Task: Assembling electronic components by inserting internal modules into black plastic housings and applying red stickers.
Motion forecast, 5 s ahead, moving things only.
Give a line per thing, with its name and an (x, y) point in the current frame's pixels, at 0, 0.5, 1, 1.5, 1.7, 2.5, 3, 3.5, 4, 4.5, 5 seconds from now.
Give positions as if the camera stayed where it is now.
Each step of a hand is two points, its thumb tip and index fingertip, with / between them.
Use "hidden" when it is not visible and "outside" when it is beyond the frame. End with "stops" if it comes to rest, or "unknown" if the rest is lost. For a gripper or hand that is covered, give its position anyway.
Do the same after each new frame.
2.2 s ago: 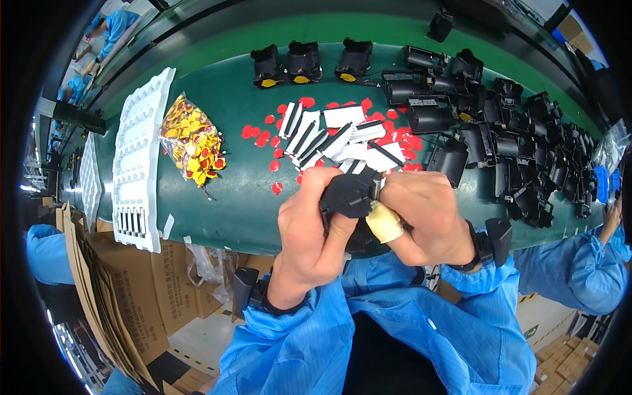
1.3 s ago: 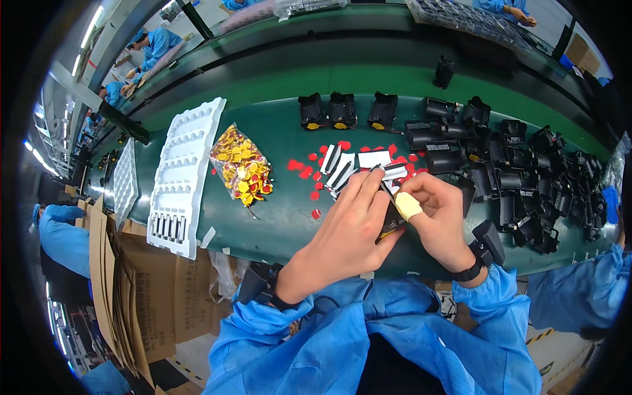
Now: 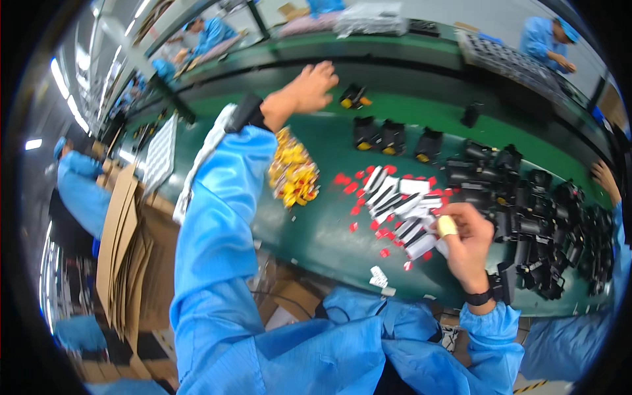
clear bag of yellow parts: (292, 170) (292, 170) (292, 170) (292, 170) (292, 165) (288, 167) (298, 157) stops
yellow disc with wire: hidden hidden hidden hidden hidden hidden hidden (345, 189) (443, 204) (439, 204) (469, 186)
left hand: (325, 101)/(330, 84) (203, 179)/(196, 182) (235, 204)/(232, 201) (307, 207)/(309, 201) (305, 179)/(293, 170) (266, 137)/(268, 131) (301, 182)/(303, 173) (347, 192)/(346, 186) (433, 202)/(438, 206) (429, 206)/(430, 205) (400, 181)/(392, 177)
right hand: (442, 225)/(443, 216) (467, 228)/(463, 216) (444, 219)/(442, 209) (443, 223)/(444, 213) (442, 222)/(442, 214) (434, 225)/(435, 216) (431, 229)/(429, 218) (427, 237)/(425, 222) (454, 207)/(444, 215) (460, 204)/(451, 214) (481, 193)/(476, 204)

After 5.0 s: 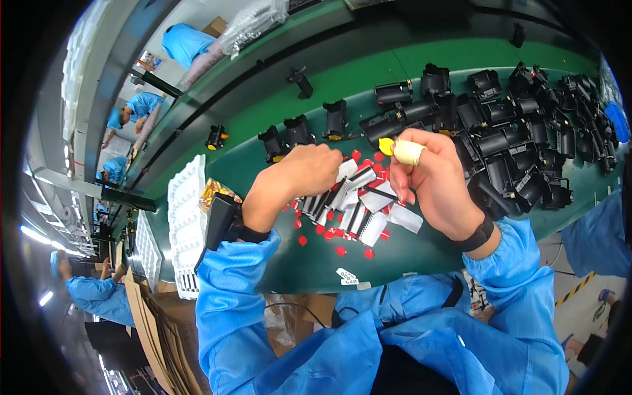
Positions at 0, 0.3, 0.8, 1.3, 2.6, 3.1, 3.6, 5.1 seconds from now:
black plastic housing: (301, 83) (301, 83) (336, 110) (355, 180) (235, 132) (249, 157) stops
yellow disc with wire: (386, 146) (385, 148) (380, 163) (367, 185) (246, 144) (251, 171) stops
bunch of white and black backing papers: (321, 204) (321, 204) (321, 204) (321, 204) (321, 204) (321, 204) (324, 183) (506, 309)
left hand: (331, 169)/(322, 169) (292, 80)/(273, 92) (347, 129)/(337, 123) (367, 197)/(358, 182) (249, 153)/(246, 144) (315, 199)/(298, 179) (323, 199)/(306, 176) (499, 313)/(509, 294)
right hand: (401, 147)/(401, 163) (400, 149)/(397, 164) (390, 171)/(386, 170) (377, 188)/(389, 185) (379, 175)/(378, 121) (412, 184)/(409, 172) (450, 256)/(447, 241) (478, 322)/(479, 318)

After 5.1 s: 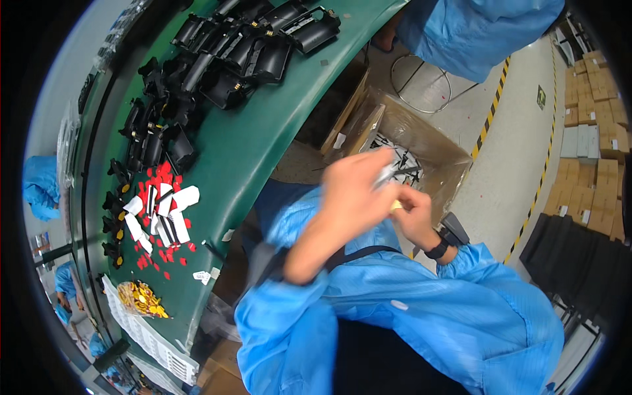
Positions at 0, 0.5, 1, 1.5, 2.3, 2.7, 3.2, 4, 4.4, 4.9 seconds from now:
bunch of white and black backing papers: (166, 228) (166, 228) (166, 228) (166, 228) (174, 211) (154, 213) (142, 244) hidden hidden hidden
white backing paper with black strip: (165, 198) (165, 198) (165, 198) (165, 198) hidden hidden (153, 161) hidden hidden hidden
white backing paper: (187, 197) (187, 197) (187, 197) (187, 197) (187, 197) (187, 197) (187, 197) (187, 197) (183, 200) (178, 183)
left hand: (386, 184)/(381, 158) (373, 203)/(373, 189) (269, 276)/(271, 285) (162, 240)/(158, 234) (183, 215)/(170, 214) (166, 218)/(162, 216) (163, 237)/(151, 224) (396, 173)/(394, 172) (145, 215)/(137, 224) (138, 229)/(137, 226)
right hand: (391, 203)/(389, 199) (336, 155)/(336, 157) (322, 193)/(322, 190) (308, 227)/(292, 223) (187, 193)/(180, 193) (186, 190)/(181, 188) (185, 152)/(183, 149) (407, 143)/(403, 142) (213, 198)/(193, 196) (197, 179)/(188, 179)

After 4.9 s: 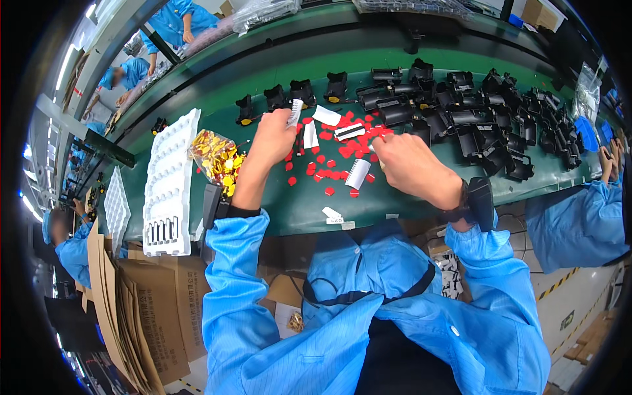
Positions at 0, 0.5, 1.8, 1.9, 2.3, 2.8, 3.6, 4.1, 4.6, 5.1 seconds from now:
white backing paper: (295, 112) (313, 128) (463, 286) (463, 287) hidden hidden hidden hidden hidden hidden
white backing paper: (327, 116) (327, 116) (327, 116) (327, 116) (327, 116) (327, 116) (322, 106) (480, 227) hidden hidden
left hand: (291, 127)/(288, 124) (306, 140)/(296, 133) (458, 293)/(458, 287) (458, 290)/(457, 285) (455, 280)/(466, 275) (344, 135)/(329, 132) (342, 158)/(335, 154) (347, 168)/(342, 162) (459, 294)/(459, 289) (359, 237)/(366, 221)
right hand: (391, 160)/(386, 154) (359, 139)/(353, 129) (465, 305)/(468, 298) (463, 304)/(465, 298) (503, 247)/(507, 239) (353, 103)/(347, 99) (338, 104)/(338, 98) (489, 229)/(492, 218) (458, 306)/(460, 308) (449, 234)/(447, 222)

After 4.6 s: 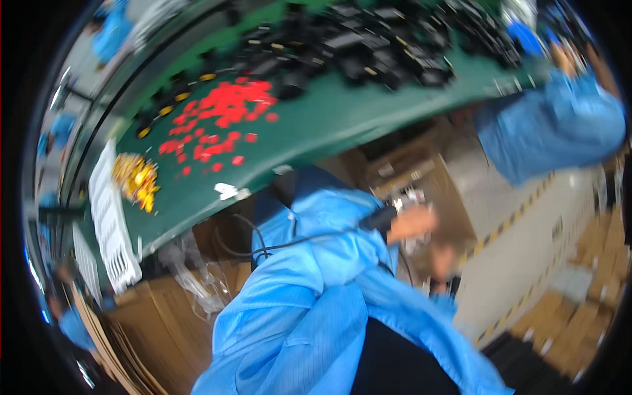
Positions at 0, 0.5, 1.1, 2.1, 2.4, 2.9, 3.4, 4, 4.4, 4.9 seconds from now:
left hand: (428, 235)/(427, 229) (272, 197)/(271, 179) (240, 164)/(232, 146) (236, 127)/(225, 119) (186, 232)/(179, 222) (232, 248)/(230, 247) (239, 250)/(238, 251) (245, 277)/(245, 275) (234, 271)/(231, 270) (199, 250)/(194, 246)
right hand: (437, 247)/(440, 247) (379, 170)/(371, 157) (285, 155)/(263, 139) (353, 151)/(335, 131) (332, 195)/(315, 182) (321, 227)/(312, 222) (318, 237)/(313, 234) (300, 243)/(295, 240) (258, 241)/(249, 236) (286, 237)/(285, 234)

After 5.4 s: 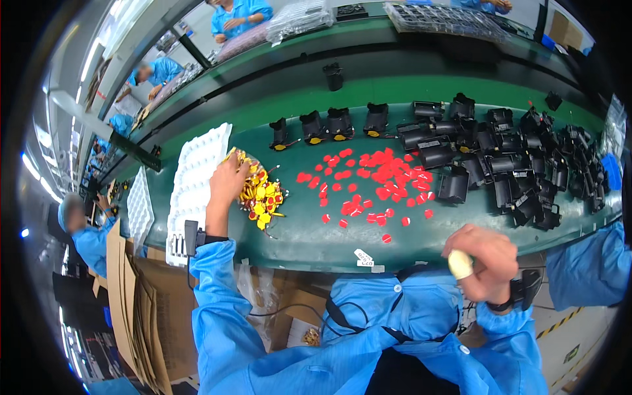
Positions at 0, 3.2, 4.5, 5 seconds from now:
left hand: (245, 164)/(235, 161) (189, 251)/(188, 256) (383, 173)/(386, 175) (375, 178)/(378, 181)
right hand: (454, 258)/(451, 243) (512, 211)/(489, 209) (377, 204)/(376, 156) (378, 204)/(365, 164)

